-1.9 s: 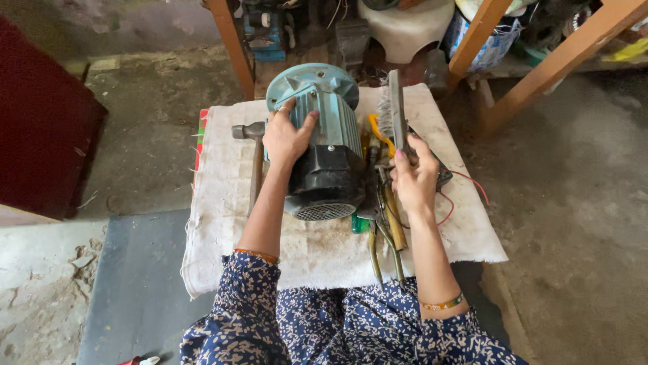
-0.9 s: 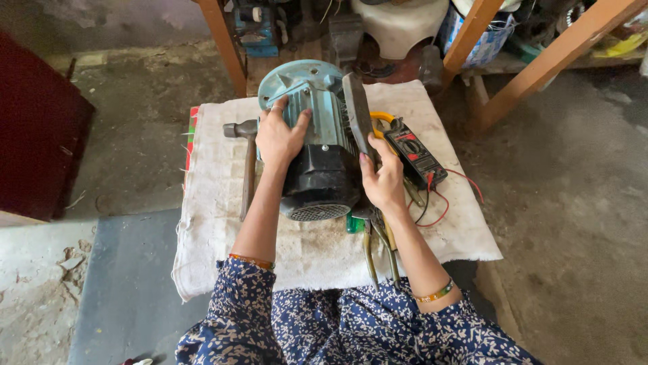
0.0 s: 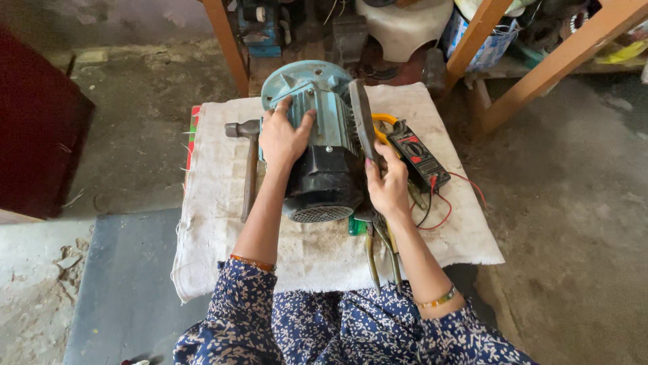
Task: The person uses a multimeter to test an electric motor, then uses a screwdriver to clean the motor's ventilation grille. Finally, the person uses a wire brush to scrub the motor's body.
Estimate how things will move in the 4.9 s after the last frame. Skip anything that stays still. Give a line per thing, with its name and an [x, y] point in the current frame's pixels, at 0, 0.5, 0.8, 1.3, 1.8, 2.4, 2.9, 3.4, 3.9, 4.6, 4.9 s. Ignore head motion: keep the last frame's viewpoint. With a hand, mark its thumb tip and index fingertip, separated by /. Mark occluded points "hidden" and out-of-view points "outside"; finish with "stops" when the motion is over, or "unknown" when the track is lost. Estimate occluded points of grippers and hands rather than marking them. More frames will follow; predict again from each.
grey wire brush: [362, 122] [363, 127] [359, 119] [362, 115] [373, 127] [366, 123] [364, 123] [366, 127] [368, 129] [405, 128] [382, 134]
right hand: [367, 159]/[374, 143] [368, 167]/[374, 151] [366, 154]/[373, 138] [368, 152]/[373, 136] [380, 155]/[381, 144] [371, 155]/[374, 140] [369, 157]/[371, 144] [371, 161]/[374, 150] [372, 162]/[375, 149] [411, 163]/[411, 151] [384, 167]/[391, 152]

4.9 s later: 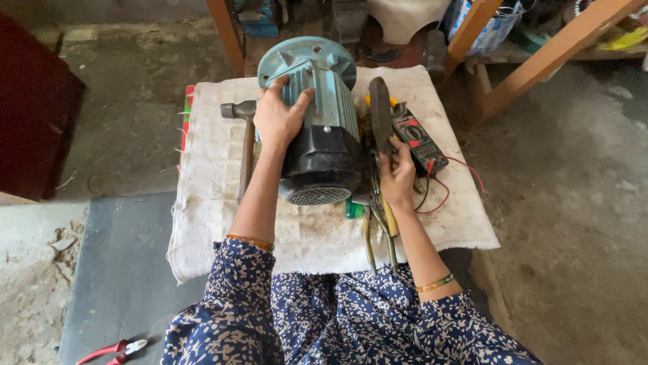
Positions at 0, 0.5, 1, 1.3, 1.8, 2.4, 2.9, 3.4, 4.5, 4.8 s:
grey wire brush: [382, 119] [371, 118] [377, 92] [284, 66] [272, 102] [274, 97] [275, 104] [275, 107] [275, 106] [274, 114]
left hand: [310, 91]/[283, 77] [231, 84]/[240, 80] [392, 120]/[363, 134] [323, 100]/[308, 105] [277, 141]/[271, 149] [282, 134]/[252, 107] [284, 140]/[255, 115] [286, 146]/[257, 123] [282, 139]/[254, 114] [281, 153]/[253, 127]
right hand: [383, 152]/[391, 137] [375, 156]/[385, 138] [374, 140]/[394, 126] [319, 148]/[332, 105] [321, 157]/[332, 134] [319, 159]/[327, 137] stops

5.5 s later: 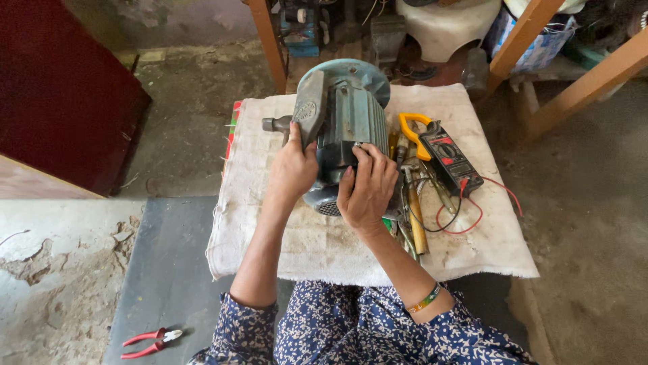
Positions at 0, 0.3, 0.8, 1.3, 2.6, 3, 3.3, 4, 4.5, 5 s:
grey wire brush: [309, 112] [305, 121] [283, 107] [291, 116] [300, 124] [297, 129] [300, 115] [297, 122] [299, 116] [298, 110]
left hand: [311, 140]/[290, 119] [311, 155]/[289, 133] [285, 140]/[270, 123] [294, 147]/[277, 131] [304, 161]/[284, 139] [304, 163]/[284, 142] [303, 150]/[285, 130] [302, 154]/[284, 134] [302, 152]/[284, 132] [303, 145]/[284, 124]

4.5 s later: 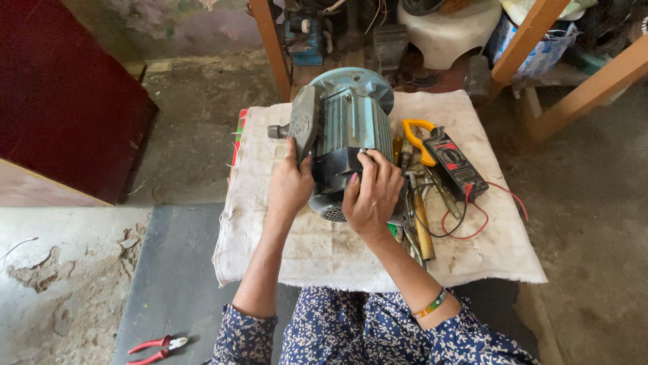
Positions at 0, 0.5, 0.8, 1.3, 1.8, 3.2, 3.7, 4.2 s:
grey wire brush: [304, 126] [303, 120] [301, 136] [309, 113] [318, 129] [338, 108] [364, 109] [355, 107]
left hand: [307, 160]/[289, 141] [308, 154]/[290, 134] [304, 172]/[287, 153] [313, 149]/[292, 127] [320, 164]/[301, 143] [348, 155]/[302, 123] [358, 181]/[332, 142] [320, 143]/[309, 135]
right hand: [354, 175]/[362, 153] [355, 176]/[362, 152] [355, 176]/[362, 152] [354, 177]/[361, 155] [352, 177]/[360, 155] [365, 164]/[364, 157] [359, 148]/[377, 122] [361, 149]/[370, 121]

